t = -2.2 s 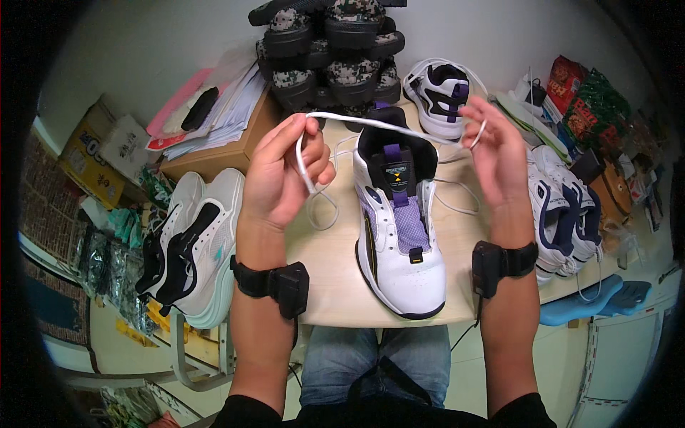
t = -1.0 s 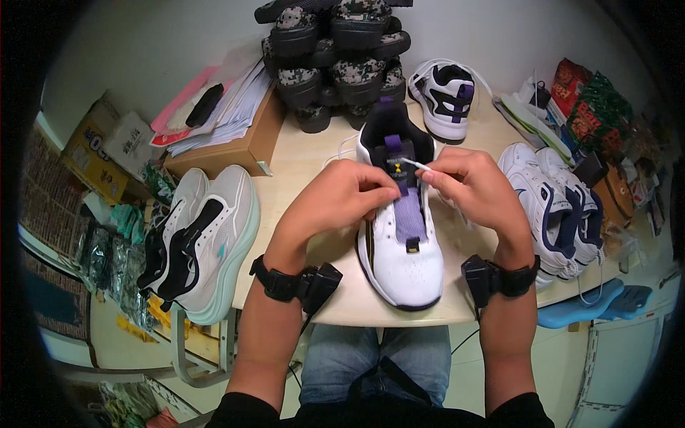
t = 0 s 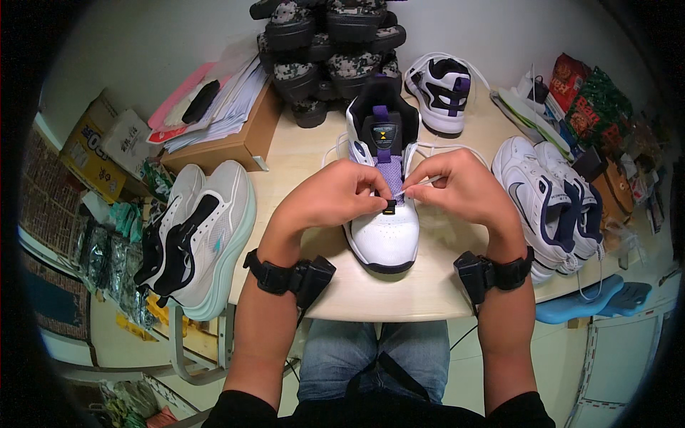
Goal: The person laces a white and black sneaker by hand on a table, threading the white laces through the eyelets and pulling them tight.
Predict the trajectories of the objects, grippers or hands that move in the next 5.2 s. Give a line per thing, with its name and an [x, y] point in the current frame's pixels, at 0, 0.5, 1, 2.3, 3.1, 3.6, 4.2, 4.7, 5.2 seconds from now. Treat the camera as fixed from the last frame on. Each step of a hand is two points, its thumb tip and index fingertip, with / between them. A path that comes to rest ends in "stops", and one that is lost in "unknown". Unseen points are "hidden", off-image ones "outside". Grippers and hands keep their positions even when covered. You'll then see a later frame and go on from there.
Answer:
white, black and purple sneaker: [386, 179] [388, 179] [388, 180] [385, 173] [387, 173] [383, 171] [382, 172] [379, 171] [365, 163]
white shoelace: [408, 189] [413, 196] [408, 201] [336, 184] [408, 198] [402, 196] [399, 195] [395, 193] [390, 164]
left hand: [384, 206]/[388, 199] [384, 209]/[386, 201] [384, 209]/[387, 201] [202, 117]/[201, 114] [374, 202]/[372, 195] [368, 192]/[372, 178] [372, 200]/[369, 190] [370, 198]/[367, 193] [348, 171]/[342, 172]
right hand: [414, 192]/[410, 185] [412, 205]/[407, 193] [412, 205]/[404, 195] [418, 206]/[409, 191] [419, 207]/[410, 192] [414, 202]/[403, 186] [414, 183]/[416, 174] [410, 181]/[413, 169] [430, 157]/[427, 136]

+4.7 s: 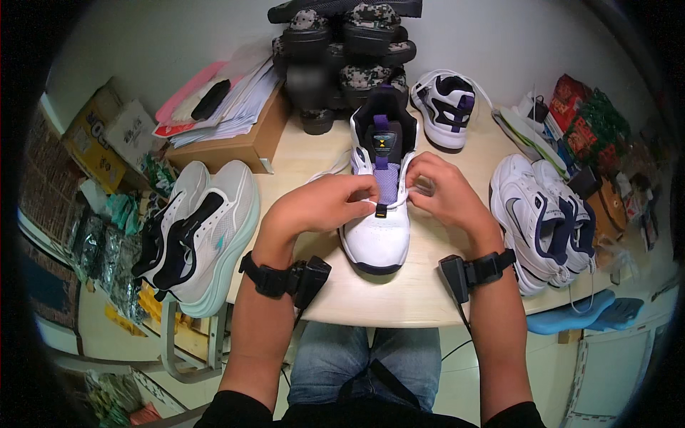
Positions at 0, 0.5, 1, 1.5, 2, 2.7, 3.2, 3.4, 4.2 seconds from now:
white, black and purple sneaker: [382, 181] [369, 172] [357, 166] [368, 173] [399, 200] [407, 197] stops
white shoelace: [396, 203] [393, 175] [381, 163] [419, 170] [425, 218] [399, 222] [426, 221] [430, 221] [449, 217]
left hand: [372, 207]/[369, 201] [353, 179]/[347, 180] [328, 156]/[324, 159] [351, 175]/[347, 177] [384, 206]/[378, 208] [353, 153]/[353, 155] [383, 230]/[376, 225] [387, 228]/[381, 221] [398, 225]/[398, 210]
right hand: [411, 192]/[414, 181] [432, 170]/[430, 150] [427, 177]/[431, 170] [483, 138]/[494, 129] [446, 190]/[426, 151] [443, 184]/[424, 177] [451, 170]/[426, 169] [466, 149]/[452, 145] [483, 129]/[471, 126]

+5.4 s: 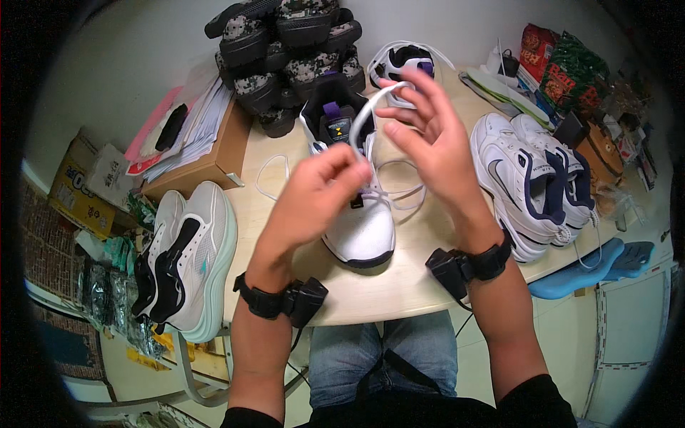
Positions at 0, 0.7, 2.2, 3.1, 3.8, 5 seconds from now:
white shoelace: [380, 195] [382, 203] [378, 197] [333, 203] [374, 198] [372, 197]
left hand: [368, 169]/[366, 177] [293, 133]/[308, 132] [334, 207]/[330, 202] [152, 145]/[154, 136] [208, 122]/[215, 113] [299, 133]/[302, 135]
right hand: [385, 127]/[392, 79] [535, 92]/[505, 77] [372, 161]/[359, 166] [396, 123]/[372, 145] [423, 138]/[423, 142] [408, 208]/[415, 192]

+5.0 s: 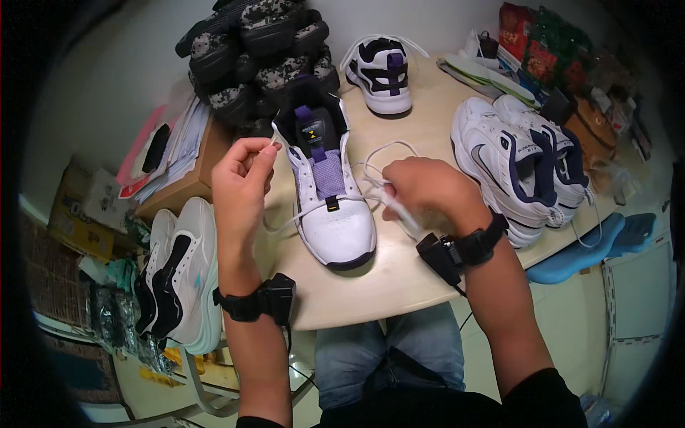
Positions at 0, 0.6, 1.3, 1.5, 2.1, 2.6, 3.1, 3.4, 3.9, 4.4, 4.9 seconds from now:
white shoelace: [353, 197] [349, 194] [347, 195] [348, 194] [325, 200] [323, 197] [327, 193] [324, 191] [330, 185] [330, 175] [330, 189]
left hand: [271, 142]/[276, 143] [283, 170]/[289, 171] [225, 136]/[234, 134] [282, 163]/[286, 162] [305, 200]/[305, 196] [305, 195]/[298, 187] [317, 197]/[312, 190] [320, 197]/[320, 179] [318, 198]/[315, 187] stops
right hand: [393, 204]/[399, 186] [381, 122]/[373, 107] [440, 71]/[424, 67] [376, 118]/[362, 130] [331, 178]/[322, 169] [332, 169]/[321, 164] [332, 166]/[319, 163] [331, 184]/[320, 162] [334, 188]/[329, 179] [349, 168]/[343, 158] [339, 181]/[329, 170]

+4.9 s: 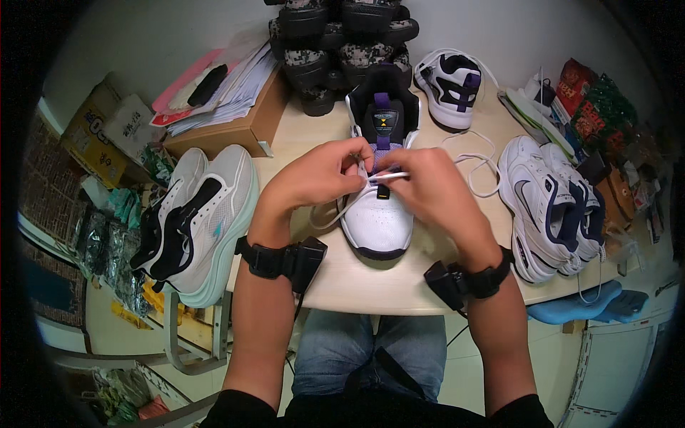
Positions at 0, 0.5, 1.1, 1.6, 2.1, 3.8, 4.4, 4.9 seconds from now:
white shoelace: [381, 178] [405, 158] [408, 157] [388, 172] [388, 168] [398, 173] [405, 175] [408, 172]
left hand: [362, 184]/[364, 172] [364, 182]/[367, 171] [362, 190]/[373, 169] [368, 193]/[373, 173] [369, 195]/[373, 187] [377, 175]/[376, 165] [380, 182]/[382, 177] [387, 186]/[395, 178]
right hand: [393, 173]/[385, 160] [502, 96]/[501, 90] [505, 99]/[501, 99] [400, 171]/[396, 159] [398, 167]/[395, 162] [429, 171]/[440, 185] [421, 192]/[423, 194] [415, 189]/[421, 187]

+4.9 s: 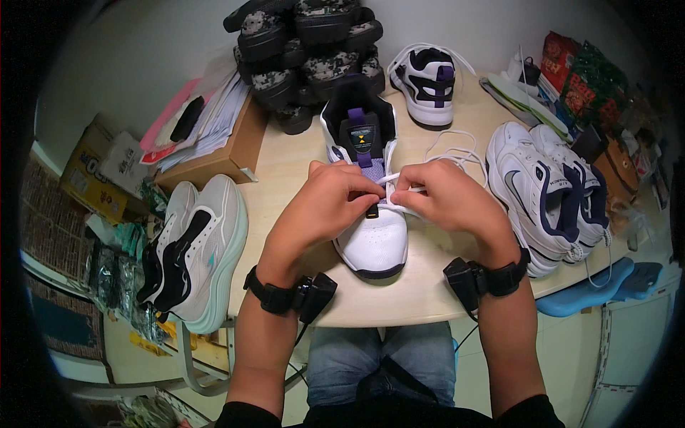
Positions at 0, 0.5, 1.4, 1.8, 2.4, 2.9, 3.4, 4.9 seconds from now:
white, black and purple sneaker: [367, 179] [368, 178] [375, 174] [376, 175] [373, 173] [370, 174] [371, 172] [382, 170]
white shoelace: [390, 180] [390, 200] [378, 187] [383, 184] [376, 183] [376, 182] [377, 187] [379, 180]
left hand: [371, 197]/[378, 187] [380, 194]/[378, 190] [353, 172]/[357, 151] [370, 182]/[363, 181] [343, 174]/[349, 152] [350, 167]/[349, 167] [356, 182]/[362, 167] [371, 173]/[374, 159]
right hand: [398, 197]/[405, 193] [404, 191]/[398, 185] [417, 177]/[395, 175] [414, 178]/[393, 179] [411, 176]/[396, 178] [402, 179]/[387, 181] [404, 179]/[388, 181] [409, 169]/[395, 168]

